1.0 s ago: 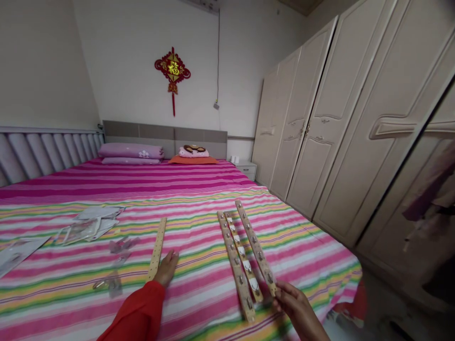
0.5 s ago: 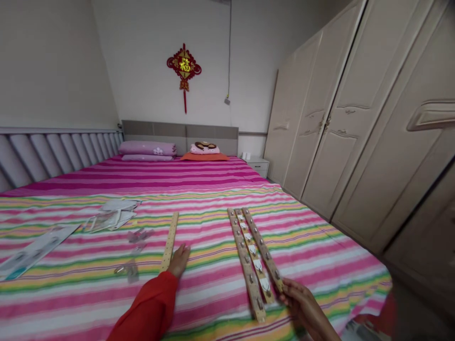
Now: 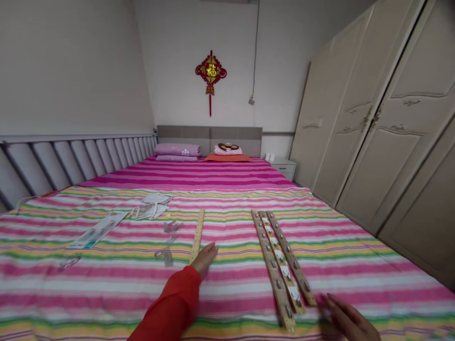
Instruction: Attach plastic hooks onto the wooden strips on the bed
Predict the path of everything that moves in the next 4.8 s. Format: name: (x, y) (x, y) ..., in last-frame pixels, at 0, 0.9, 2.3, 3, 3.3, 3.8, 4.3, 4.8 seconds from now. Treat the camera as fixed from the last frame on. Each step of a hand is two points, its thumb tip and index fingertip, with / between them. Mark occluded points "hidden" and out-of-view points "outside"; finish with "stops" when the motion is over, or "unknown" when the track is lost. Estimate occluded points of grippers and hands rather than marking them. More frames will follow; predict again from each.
perforated light wooden strip: (198, 239) (205, 254) (213, 256) stops
clear plastic hook: (168, 258) (168, 258) (184, 260) (213, 284) (214, 286) (213, 289) (214, 293) (214, 294)
left hand: (219, 245)/(218, 244) (206, 269)/(206, 266) (178, 255)/(180, 252) (212, 274)/(209, 276) (214, 275)/(210, 277) (213, 276)/(209, 278) (213, 278)/(207, 275) (218, 280)/(209, 277)
right hand: (325, 302)/(326, 295) (227, 302)/(225, 307) (218, 285)/(217, 287) (216, 281)/(218, 287) (216, 284)/(219, 291) (215, 284)/(219, 292) (214, 290)/(221, 299) (212, 292)/(223, 300)

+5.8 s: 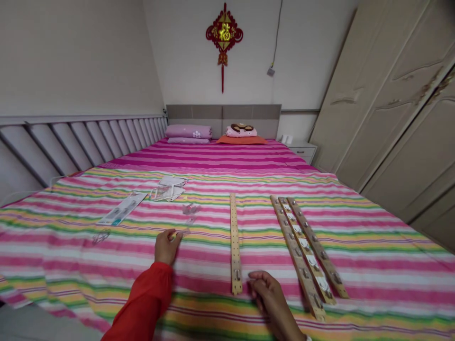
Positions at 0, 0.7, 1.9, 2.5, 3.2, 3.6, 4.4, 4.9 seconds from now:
clear plastic hook: (178, 234) (236, 251) (237, 242) (237, 247) (235, 249) stops
left hand: (181, 233)/(177, 232) (231, 247)/(236, 247) (236, 243)/(234, 245) (233, 247)/(232, 249) (232, 249)/(230, 249) (233, 250)/(234, 246) (236, 254)/(235, 239) (220, 237)/(219, 232)
right hand: (249, 276)/(251, 277) (241, 253)/(242, 254) (241, 238)/(242, 235) (239, 241)/(239, 237) (238, 242)/(238, 240) (238, 242)/(241, 239) (233, 241)/(242, 238) (243, 239)/(242, 238)

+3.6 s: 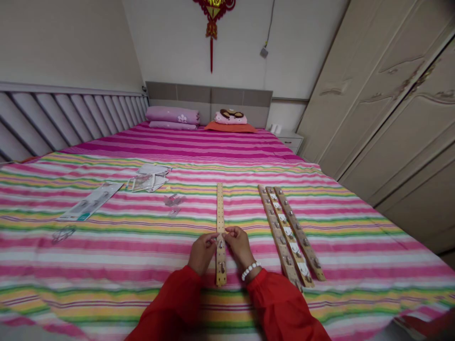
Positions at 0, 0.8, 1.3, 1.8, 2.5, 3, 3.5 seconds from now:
clear plastic hook: (174, 211) (174, 211) (174, 211) (172, 212) (210, 226) (221, 219) (221, 222)
left hand: (218, 242)/(219, 237) (221, 246)/(221, 230) (205, 229)/(204, 224) (179, 210)/(177, 215) (213, 224)/(210, 222) (222, 218)/(220, 221) (219, 223)/(217, 223)
right hand: (223, 233)/(226, 230) (218, 233)/(227, 229) (229, 230)/(228, 229) (229, 226)/(229, 230) (231, 225)/(230, 228) (225, 217)/(226, 220) (224, 220)/(226, 222)

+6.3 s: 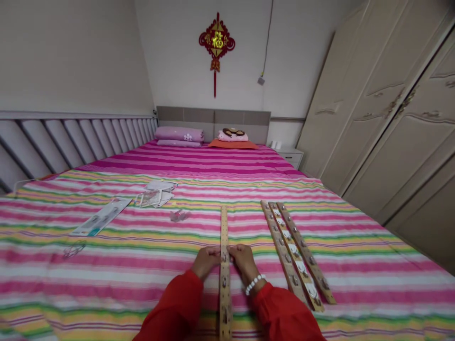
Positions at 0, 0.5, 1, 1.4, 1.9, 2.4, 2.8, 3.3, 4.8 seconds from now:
clear plastic hook: (175, 218) (175, 218) (173, 218) (190, 233) (223, 259) (228, 250) (226, 237) (226, 239) (225, 243)
left hand: (229, 258)/(230, 255) (181, 218)/(176, 219) (170, 219)/(170, 218) (187, 241)/(187, 239) (217, 257)/(221, 249) (227, 237)/(224, 231) (227, 237)/(221, 235) (225, 240)/(222, 238) (226, 248)/(222, 239)

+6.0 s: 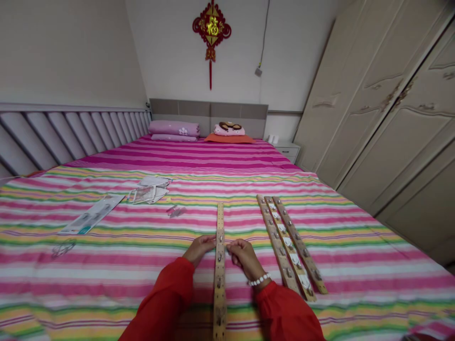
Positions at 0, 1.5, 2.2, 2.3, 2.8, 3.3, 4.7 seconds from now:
clear plastic hook: (174, 212) (174, 212) (174, 212) (174, 212) (174, 212) (175, 211) (222, 227)
left hand: (219, 243)/(220, 237) (222, 248)/(217, 238) (222, 238)/(222, 242) (221, 238)/(223, 245) (202, 228)/(200, 230) (174, 213)/(173, 212) (189, 233)/(193, 227)
right hand: (228, 244)/(232, 248) (224, 246)/(229, 250) (228, 242)/(229, 251) (228, 242)/(229, 253) (230, 240)/(232, 251) (230, 239)/(233, 249) (226, 225)/(226, 230)

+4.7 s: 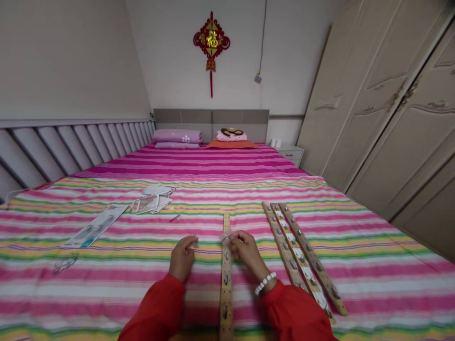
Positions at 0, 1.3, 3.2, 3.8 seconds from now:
left hand: (193, 245)/(197, 238) (225, 234)/(224, 234) (227, 243)/(222, 238) (225, 238)/(221, 238)
right hand: (231, 236)/(232, 241) (229, 228)/(230, 231) (223, 230)/(232, 233) (234, 230)/(235, 234)

